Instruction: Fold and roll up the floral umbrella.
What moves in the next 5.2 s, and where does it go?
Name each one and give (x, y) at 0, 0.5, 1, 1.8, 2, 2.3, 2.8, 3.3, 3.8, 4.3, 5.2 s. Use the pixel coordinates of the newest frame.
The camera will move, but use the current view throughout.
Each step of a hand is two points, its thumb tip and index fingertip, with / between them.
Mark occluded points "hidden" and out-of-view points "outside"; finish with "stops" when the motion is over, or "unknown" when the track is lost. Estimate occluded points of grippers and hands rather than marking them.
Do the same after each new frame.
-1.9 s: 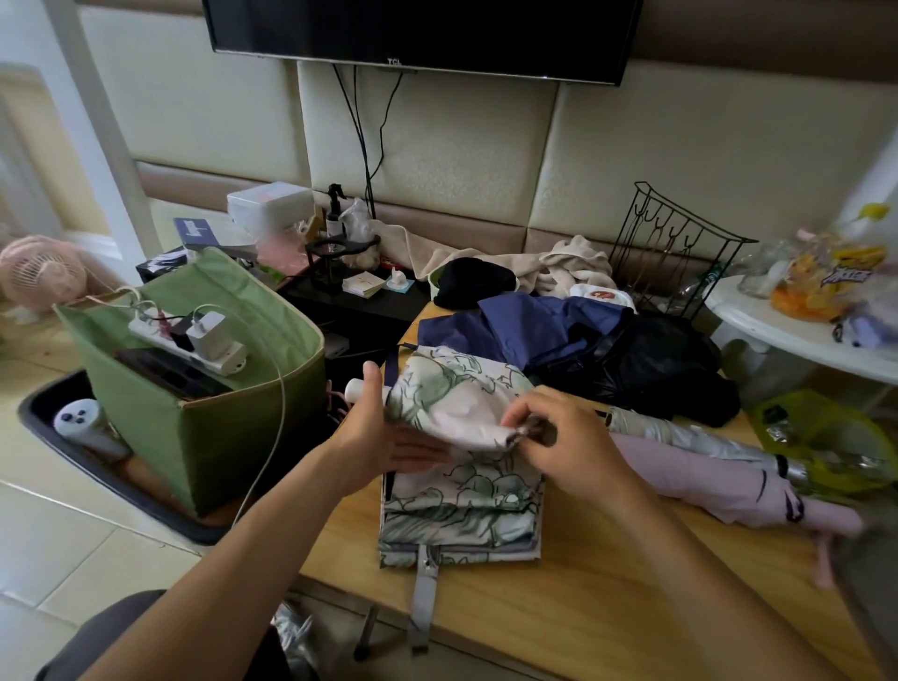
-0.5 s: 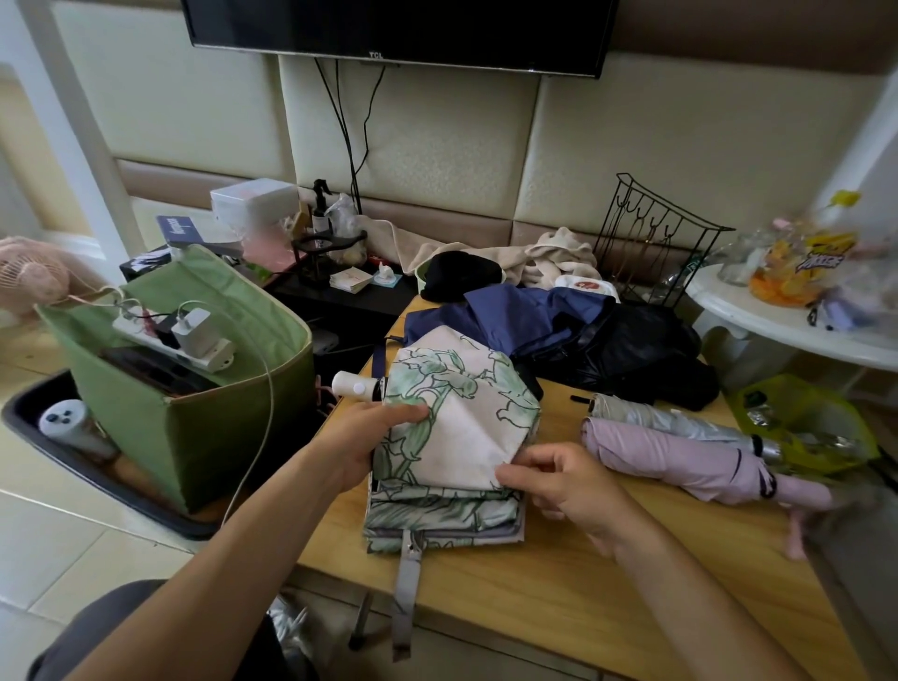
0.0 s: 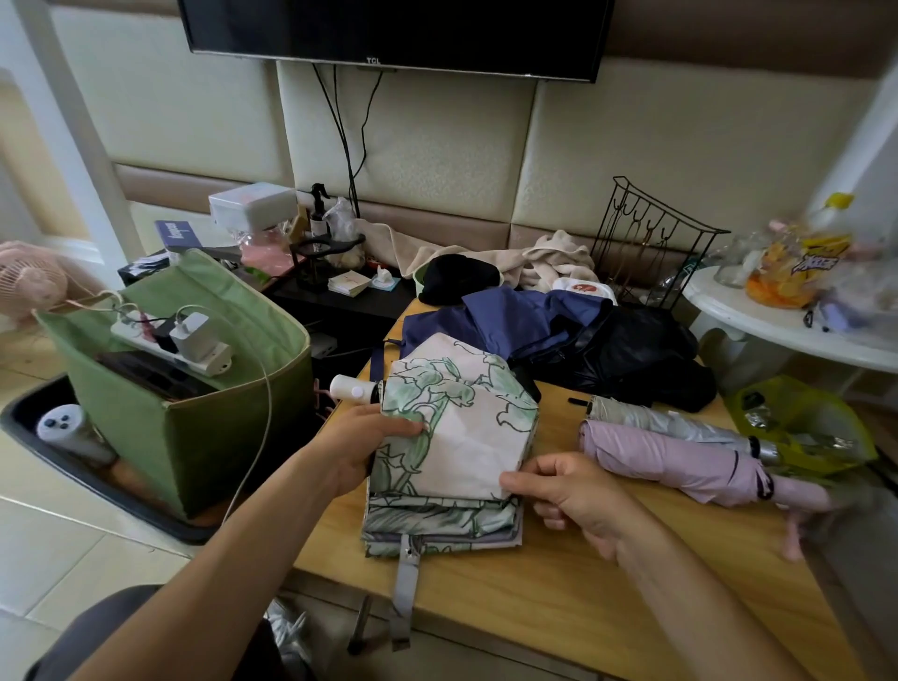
left hand: (422, 426)/(421, 422) (420, 423)/(421, 418) (422, 475)/(414, 434) (438, 473)/(449, 460) (435, 463)/(445, 456) (441, 426)/(456, 435) (430, 405)/(457, 436) (432, 408)/(457, 441) (376, 366)/(392, 388) (403, 355)/(411, 376) (394, 345)/(407, 353)
right hand: (496, 481)/(506, 489) (494, 478)/(515, 492) (495, 488)/(512, 496) (507, 447)/(511, 428) (488, 470)/(475, 459) (498, 455)/(477, 458) (491, 368)/(507, 387) (503, 365)/(507, 349) (523, 368)/(530, 360) (514, 381)/(517, 365) (523, 348)/(519, 352)

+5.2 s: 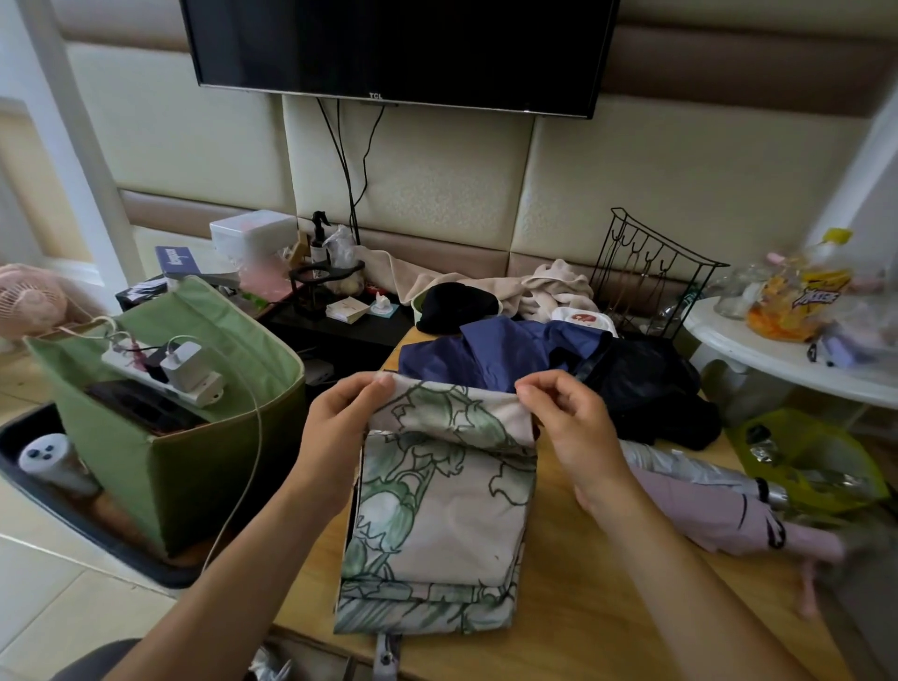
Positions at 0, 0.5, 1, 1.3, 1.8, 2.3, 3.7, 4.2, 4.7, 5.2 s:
left hand: (387, 382)/(401, 390) (426, 460)/(449, 479) (422, 443)/(461, 475) (386, 392)/(438, 442) (419, 449)/(424, 448) (419, 454)/(420, 452) (421, 455)/(417, 462) (420, 470)/(403, 462) (427, 485)/(453, 484) (439, 453)/(447, 451)
right hand: (520, 386)/(517, 390) (514, 385)/(520, 407) (495, 415)/(493, 410) (479, 494)/(471, 461) (512, 486)/(521, 495) (503, 495)/(513, 507) (513, 460)/(517, 482) (488, 512)/(513, 530) (483, 492)/(530, 445) (465, 485)/(473, 429)

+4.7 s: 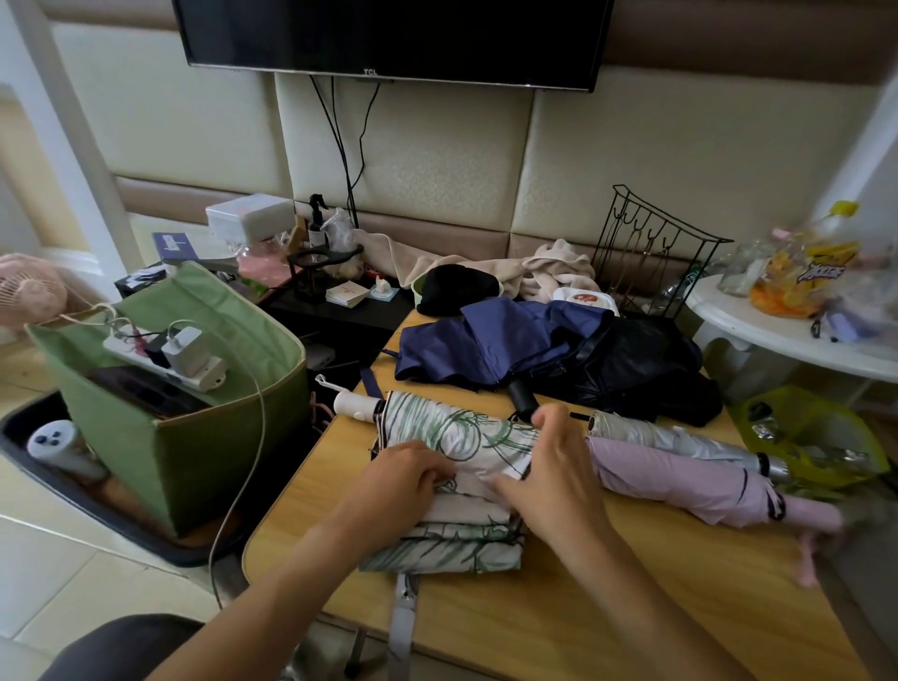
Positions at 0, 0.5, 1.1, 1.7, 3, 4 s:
left hand: (429, 464)/(455, 462) (440, 432)/(448, 430) (430, 464)/(426, 403) (417, 469)/(431, 404) (379, 455)/(389, 431) (465, 458)/(450, 419)
right hand: (485, 469)/(531, 423) (467, 463)/(474, 409) (470, 464)/(475, 411) (484, 471)/(477, 425) (446, 476)/(451, 421) (450, 471)/(465, 418)

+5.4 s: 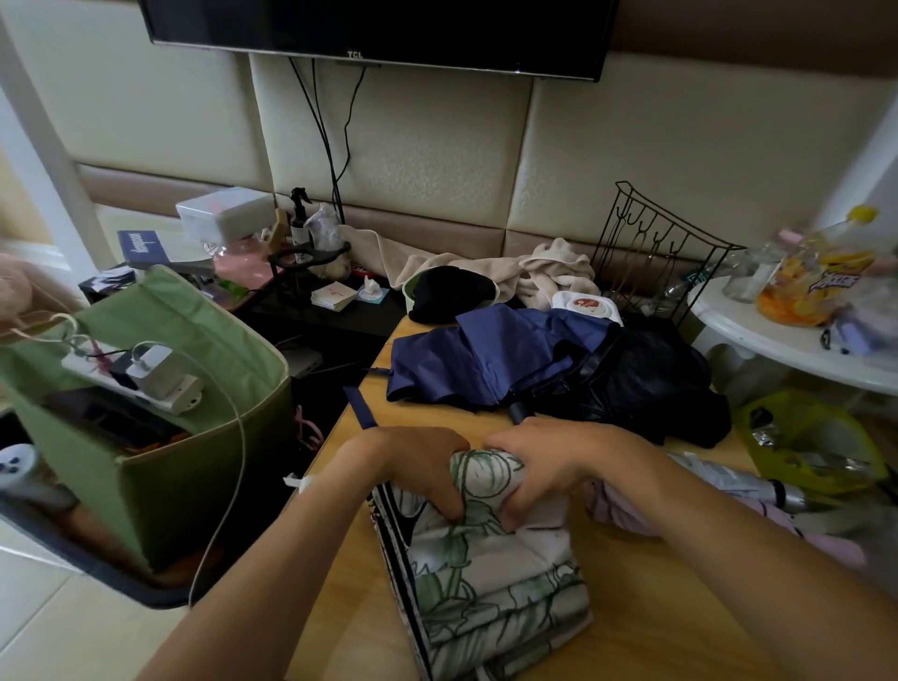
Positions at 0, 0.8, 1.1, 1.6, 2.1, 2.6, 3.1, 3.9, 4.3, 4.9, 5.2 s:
white and green floral folding umbrella: (480, 534) (509, 529) (503, 532) (484, 519) (482, 530) (487, 541) (487, 539) (481, 536) (477, 526) (463, 493) (474, 481)
left hand: (459, 518)/(469, 483) (416, 488)/(440, 428) (415, 482)/(425, 454) (408, 465)/(405, 456) (455, 431)/(470, 434) (473, 530)/(476, 499) (465, 519)/(472, 496) (498, 525)/(457, 481) (468, 530)/(460, 486) (487, 511)/(472, 473) (474, 496)/(449, 449)
right hand: (501, 525)/(493, 477) (533, 502)/(514, 481) (534, 513)/(508, 490) (512, 522)/(482, 456) (524, 523)/(509, 488) (528, 520)/(501, 488) (524, 514)/(505, 478) (529, 507)/(507, 482) (514, 518)/(496, 464) (527, 476)/(517, 441) (548, 469)/(531, 448)

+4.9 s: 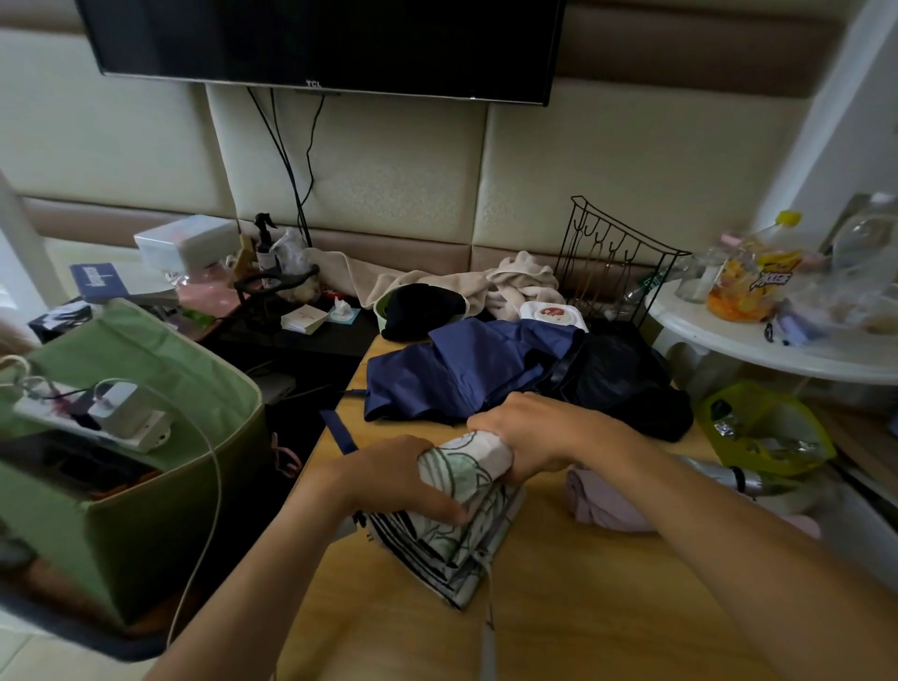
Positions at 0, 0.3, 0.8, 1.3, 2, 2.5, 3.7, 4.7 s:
white and green floral folding umbrella: (446, 506) (456, 494) (452, 495) (438, 494) (447, 501) (434, 505) (461, 487) (456, 481)
left hand: (470, 521)/(453, 486) (457, 508)/(429, 464) (425, 517)/(409, 489) (455, 506)/(445, 484) (441, 524)/(425, 482) (452, 530)/(446, 507) (427, 489)/(452, 456) (452, 474)/(451, 458)
right hand: (507, 483)/(495, 450) (526, 475)/(509, 456) (484, 510)/(459, 442) (486, 483)/(480, 441) (489, 499)/(471, 473) (484, 507)/(457, 441) (461, 446)/(463, 480) (496, 497)/(479, 446)

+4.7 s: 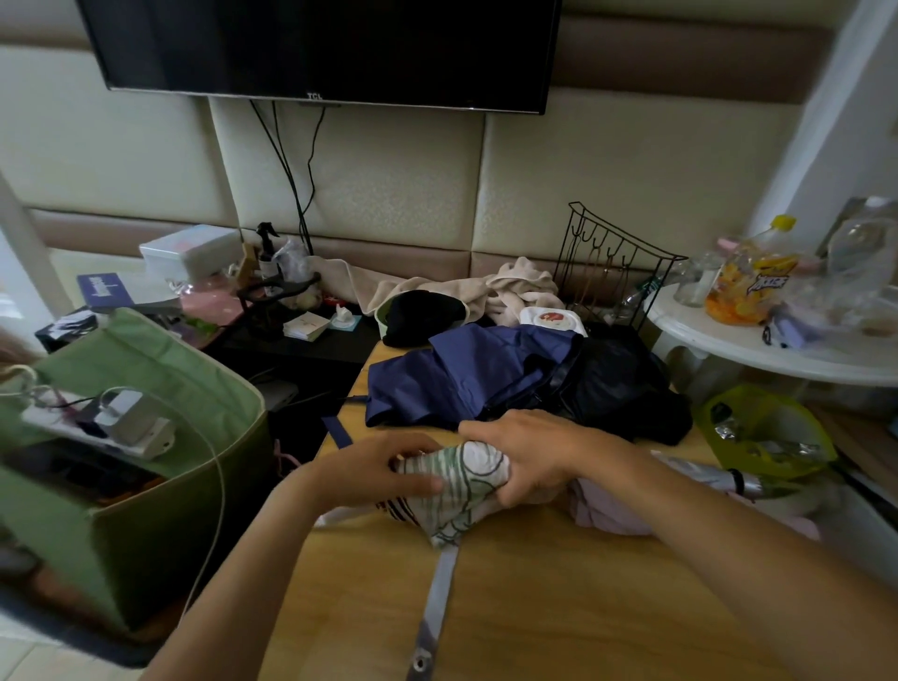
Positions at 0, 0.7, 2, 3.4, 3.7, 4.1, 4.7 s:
white and green floral folding umbrella: (456, 486) (449, 503) (444, 471) (466, 487) (452, 398) (440, 432) (488, 514)
left hand: (452, 478)/(451, 463) (448, 515)/(444, 502) (445, 498)/(449, 432) (460, 490)/(460, 424) (490, 469)/(493, 503) (385, 445)/(391, 436) (423, 429)/(484, 489)
right hand: (496, 502)/(478, 450) (483, 507)/(459, 453) (467, 505)/(452, 456) (484, 486)/(478, 433) (482, 410)/(499, 376) (466, 459)/(479, 428) (497, 497)/(517, 492)

